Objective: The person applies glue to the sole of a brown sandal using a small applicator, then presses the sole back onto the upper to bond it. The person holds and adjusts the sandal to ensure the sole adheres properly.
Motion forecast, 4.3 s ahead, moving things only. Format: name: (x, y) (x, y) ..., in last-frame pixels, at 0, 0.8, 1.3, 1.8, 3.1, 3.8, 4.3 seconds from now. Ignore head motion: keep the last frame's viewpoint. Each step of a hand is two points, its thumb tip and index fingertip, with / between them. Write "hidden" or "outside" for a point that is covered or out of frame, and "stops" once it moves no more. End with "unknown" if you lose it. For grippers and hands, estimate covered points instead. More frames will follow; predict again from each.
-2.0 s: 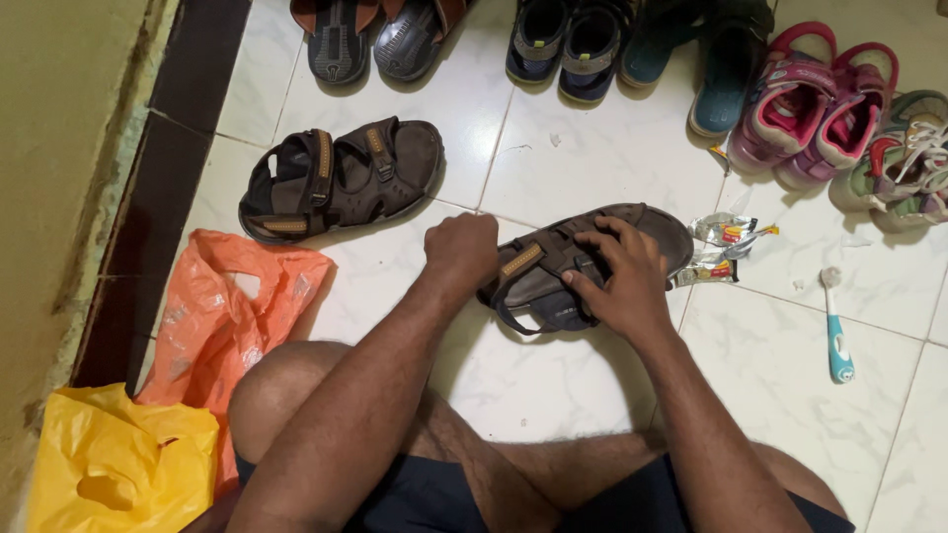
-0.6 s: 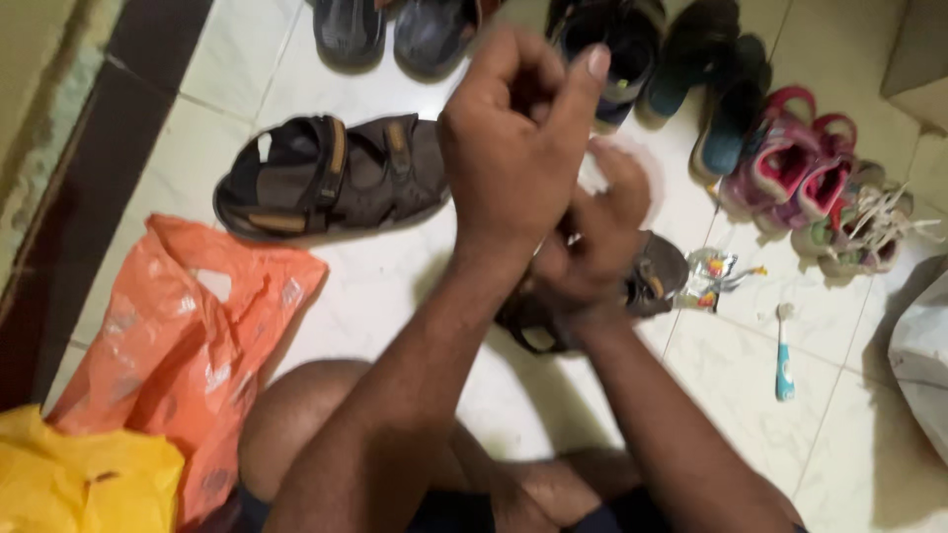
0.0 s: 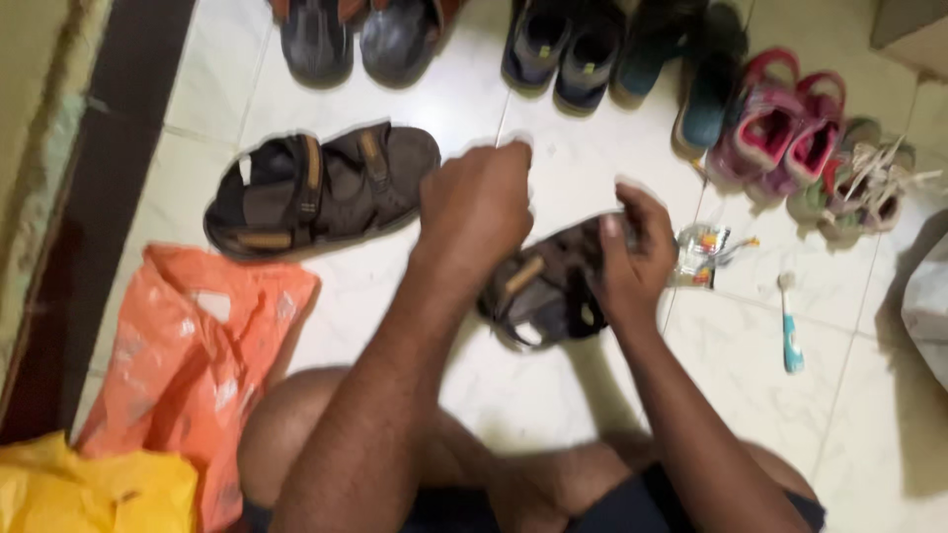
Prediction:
brown strapped sandal: (570, 278) (589, 278) (603, 283) (615, 288) (606, 277) (621, 296) (630, 293)
left hand: (514, 189)/(517, 177) (488, 277)/(484, 253) (500, 271)/(496, 260) (510, 269)/(508, 266) (565, 302)/(567, 262) (569, 318)/(577, 268) (613, 208)/(613, 171)
right hand: (605, 223)/(620, 191) (565, 294)/(584, 248) (565, 292)/(582, 249) (559, 322)/(590, 237) (585, 318)/(650, 237) (630, 305)/(686, 243) (637, 230)/(660, 206)

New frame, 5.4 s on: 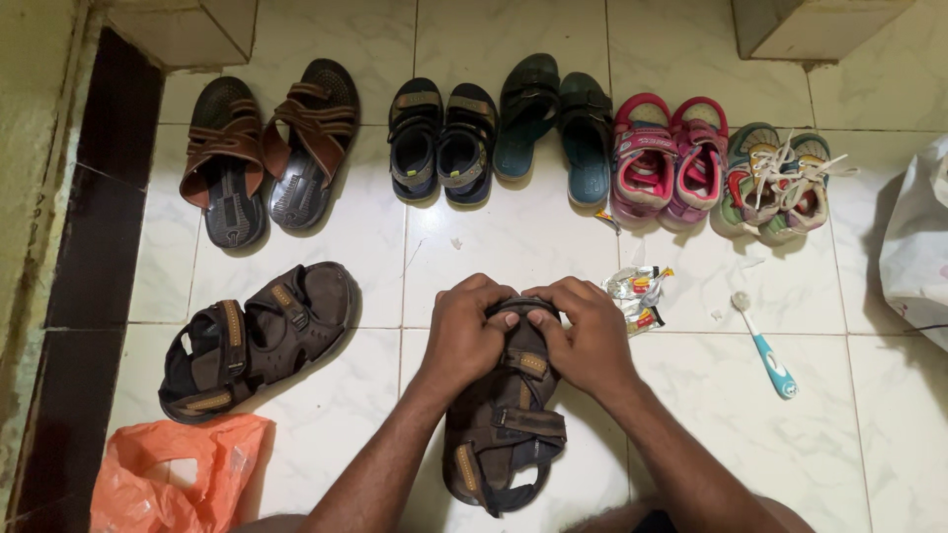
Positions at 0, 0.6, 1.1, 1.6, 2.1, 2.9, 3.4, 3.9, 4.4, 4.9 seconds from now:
brown strapped sandal: (507, 403) (508, 410) (506, 420) (507, 409) (511, 408) (526, 384) (528, 407) (538, 378) (541, 380) (548, 379)
left hand: (514, 317)/(517, 299) (507, 319)/(515, 304) (507, 326)/(509, 316) (497, 313)/(499, 306) (508, 308)/(510, 301) (495, 304)/(492, 289) (468, 333)/(495, 311) (456, 325)/(479, 305) (476, 347)/(493, 323) (478, 343)/(497, 314)
right hand: (536, 314)/(529, 297) (537, 318)/(533, 303) (527, 320)/(523, 306) (532, 316)/(531, 308) (525, 319)/(527, 306) (561, 305)/(524, 304) (530, 367)/(512, 311) (525, 367)/(518, 328) (516, 380)/(517, 337) (512, 355)/(515, 329)

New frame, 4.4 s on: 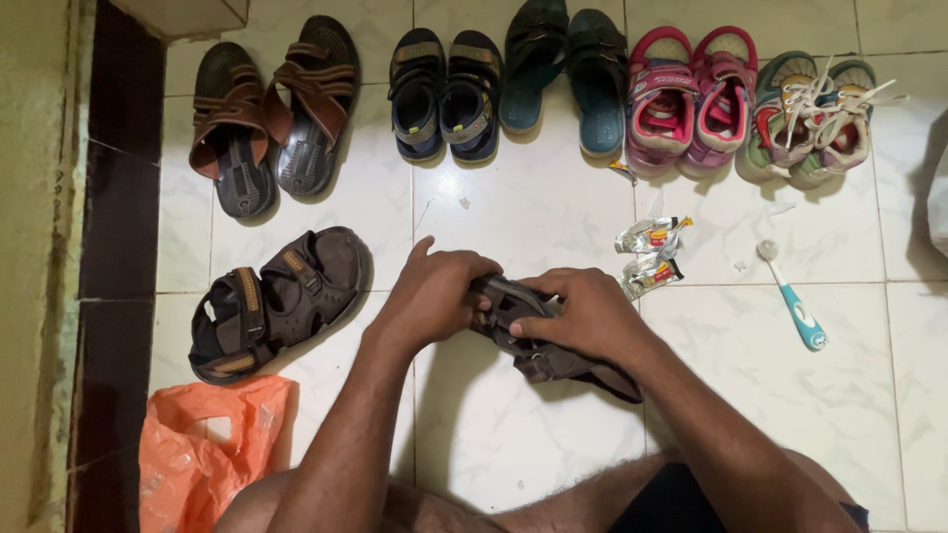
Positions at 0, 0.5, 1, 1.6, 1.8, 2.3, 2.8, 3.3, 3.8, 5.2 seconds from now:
brown strapped sandal: (545, 335) (553, 333) (551, 331) (502, 332) (496, 331) (486, 323) (486, 334) (489, 321) (503, 318) (484, 316)
left hand: (479, 303)/(496, 278) (481, 299)/(500, 269) (473, 298)/(496, 272) (455, 288)/(458, 277) (522, 299)/(508, 250) (525, 319)/(511, 282) (527, 313)/(515, 287) (527, 303)/(522, 289) (544, 304)/(524, 218) (490, 322)/(507, 285)
right hand: (521, 335)/(522, 292) (517, 310)/(521, 283) (530, 297)/(527, 275) (585, 294)/(572, 284) (560, 314)/(566, 269) (541, 316)/(556, 302) (543, 325)/(558, 309) (540, 328)/(554, 308) (563, 295)/(572, 268) (573, 344)/(544, 320)

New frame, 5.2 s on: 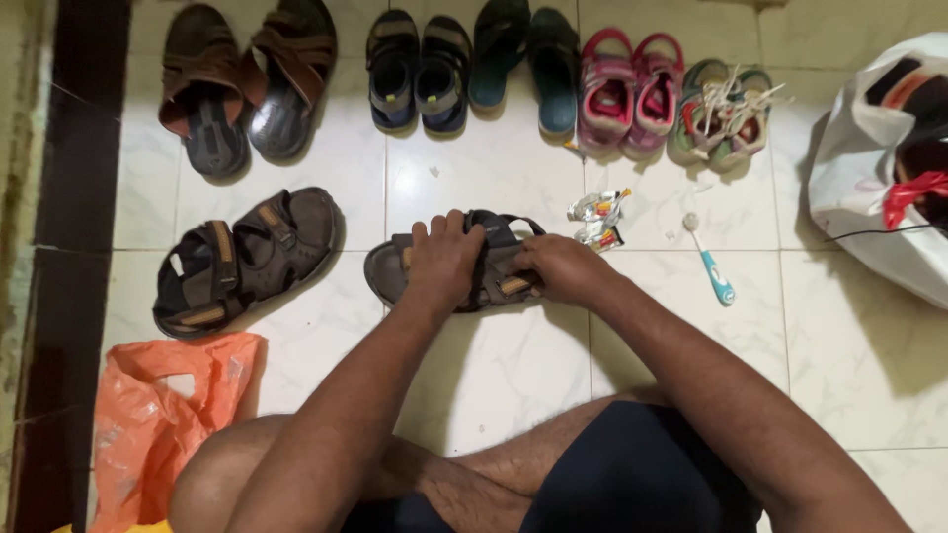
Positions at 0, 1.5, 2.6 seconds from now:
brown strapped sandal: (456, 265) (471, 264) (466, 228)
left hand: (460, 275)/(477, 239) (465, 274)/(480, 239) (407, 230)/(383, 217)
right hand: (538, 294)/(512, 272) (570, 308)/(557, 272) (471, 270)/(478, 212)

